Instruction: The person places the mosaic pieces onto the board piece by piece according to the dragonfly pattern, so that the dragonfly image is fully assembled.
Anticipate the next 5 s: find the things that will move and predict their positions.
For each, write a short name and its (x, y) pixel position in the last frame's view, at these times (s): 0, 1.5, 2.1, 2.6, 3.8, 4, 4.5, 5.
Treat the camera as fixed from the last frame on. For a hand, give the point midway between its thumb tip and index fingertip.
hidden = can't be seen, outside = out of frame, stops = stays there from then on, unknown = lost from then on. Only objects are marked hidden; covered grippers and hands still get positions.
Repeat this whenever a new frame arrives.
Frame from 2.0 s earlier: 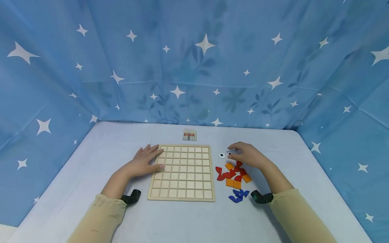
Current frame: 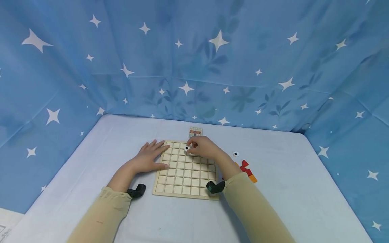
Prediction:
white eye tile: (236, 154) (236, 154) (236, 154) (236, 153) (236, 153) (236, 151) (228, 145) (206, 147)
right hand: (189, 150) (194, 146) (240, 149) (242, 152) (240, 154) (240, 153) (230, 147) (209, 149)

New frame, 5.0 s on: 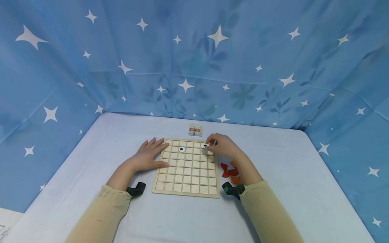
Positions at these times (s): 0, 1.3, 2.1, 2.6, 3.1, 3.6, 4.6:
white eye tile: (205, 145) (189, 149) stops
right hand: (209, 147) (191, 150) (199, 147) (231, 148) (247, 155) stops

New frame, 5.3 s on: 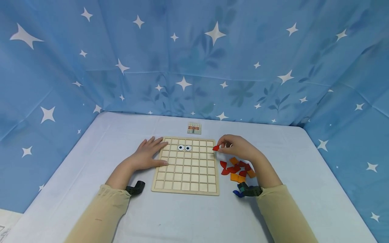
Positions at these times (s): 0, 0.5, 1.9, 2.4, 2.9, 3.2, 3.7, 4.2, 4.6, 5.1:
red quarter-circle tile: (216, 148) (190, 151) (180, 154) stops
right hand: (221, 149) (195, 152) (184, 155) (186, 154) (216, 150) (238, 156) (245, 163) (245, 163) (247, 157) (245, 158)

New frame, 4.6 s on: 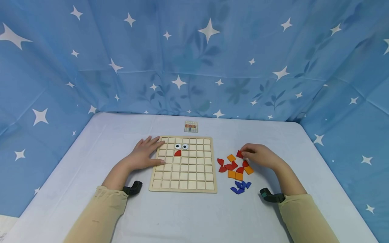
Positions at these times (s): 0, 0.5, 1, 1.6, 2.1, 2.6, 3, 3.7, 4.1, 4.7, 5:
red quarter-circle tile: (239, 155) (239, 154) (238, 153) (237, 151) (218, 147) (193, 149) (185, 152) stops
right hand: (244, 155) (242, 155) (242, 155) (240, 153) (221, 149) (196, 150) (187, 153) (186, 154) (186, 155) (187, 154) (196, 151)

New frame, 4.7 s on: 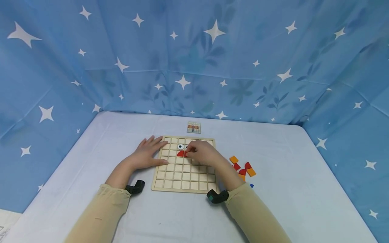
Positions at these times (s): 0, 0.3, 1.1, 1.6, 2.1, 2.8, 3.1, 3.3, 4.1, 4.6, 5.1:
red quarter-circle tile: (223, 163) (223, 163) (223, 163) (223, 158) (224, 155) (220, 152) (214, 153) (207, 154) (182, 158) stops
right hand: (190, 154) (200, 152) (228, 162) (228, 160) (228, 158) (225, 155) (218, 155) (212, 156) (185, 160) stops

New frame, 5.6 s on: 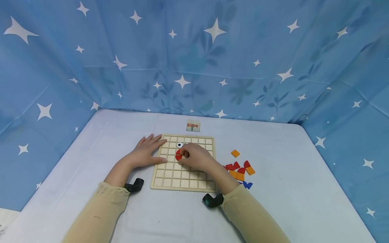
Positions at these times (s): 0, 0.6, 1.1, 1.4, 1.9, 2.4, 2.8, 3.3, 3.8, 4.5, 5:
red quarter-circle tile: (230, 167) (230, 167) (230, 167) (230, 167) (230, 167) (230, 167) (229, 162) (229, 161) (229, 160) (220, 156) (201, 154)
right hand: (182, 160) (183, 160) (189, 156) (203, 153) (230, 158) (233, 166) (232, 162) (233, 161) (232, 161) (223, 157) (203, 157)

